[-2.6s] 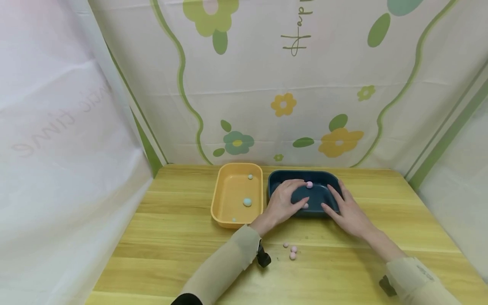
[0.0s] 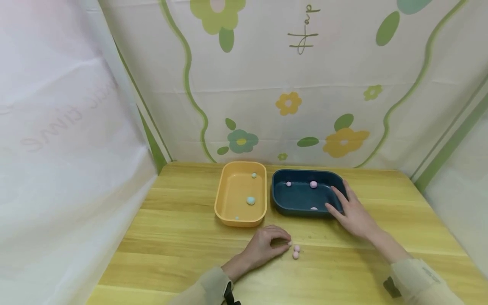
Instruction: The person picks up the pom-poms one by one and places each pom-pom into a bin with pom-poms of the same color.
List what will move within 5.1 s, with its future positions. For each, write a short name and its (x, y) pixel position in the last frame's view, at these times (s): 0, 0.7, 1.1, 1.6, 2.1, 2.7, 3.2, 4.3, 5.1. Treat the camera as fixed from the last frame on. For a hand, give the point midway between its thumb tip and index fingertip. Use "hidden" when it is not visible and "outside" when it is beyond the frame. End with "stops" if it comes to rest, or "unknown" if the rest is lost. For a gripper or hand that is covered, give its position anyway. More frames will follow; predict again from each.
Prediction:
tiny pink pom-pom: (290, 243) (289, 242) (288, 239) (289, 238) (287, 236) (297, 208) (299, 195) (303, 189) (303, 185)
left hand: (292, 247) (290, 246) (290, 242) (290, 241) (289, 239) (300, 211) (301, 199) (305, 190) (312, 208)

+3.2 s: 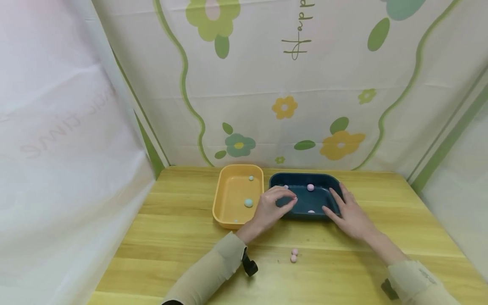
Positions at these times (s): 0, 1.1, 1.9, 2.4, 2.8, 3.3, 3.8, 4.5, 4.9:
tiny pink pom-pom: (295, 198) (299, 191) (299, 187) stops
left hand: (298, 201) (302, 193) (308, 211) (306, 230) (298, 242) (298, 253) (300, 256) (298, 255) (296, 254)

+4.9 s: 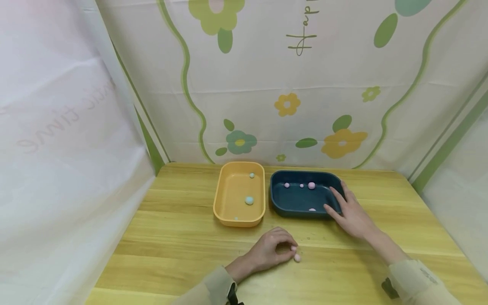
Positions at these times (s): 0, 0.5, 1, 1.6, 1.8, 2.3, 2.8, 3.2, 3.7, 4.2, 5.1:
medium pink pom-pom: (294, 248) (296, 241) (296, 224) (300, 210) (301, 208) (303, 203) (303, 200) (304, 194) (302, 191) (297, 190) (287, 188)
left hand: (298, 253) (298, 246) (299, 229) (304, 213) (304, 210) (307, 204) (306, 201) (308, 195) (306, 191) (307, 204) (304, 248)

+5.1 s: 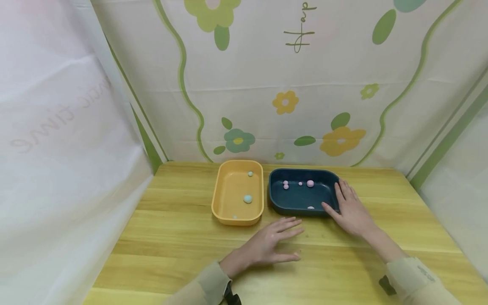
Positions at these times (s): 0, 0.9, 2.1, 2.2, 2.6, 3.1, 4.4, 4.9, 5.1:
medium pink pom-pom: (295, 254) (295, 254) (295, 256) (296, 256) (295, 256) (295, 254) (295, 245) (296, 237) (298, 235)
left hand: (302, 247) (300, 255) (299, 261) (299, 261) (298, 261) (298, 257) (297, 249) (299, 240) (300, 239)

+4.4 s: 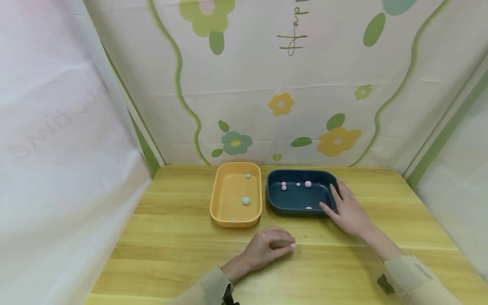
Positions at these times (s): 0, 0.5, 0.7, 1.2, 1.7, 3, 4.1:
medium pink pom-pom: (293, 246) (294, 237) (295, 235) (299, 225) (302, 217) (308, 200) (310, 197)
left hand: (295, 249) (296, 240) (298, 239) (301, 229) (304, 221) (311, 203) (313, 199)

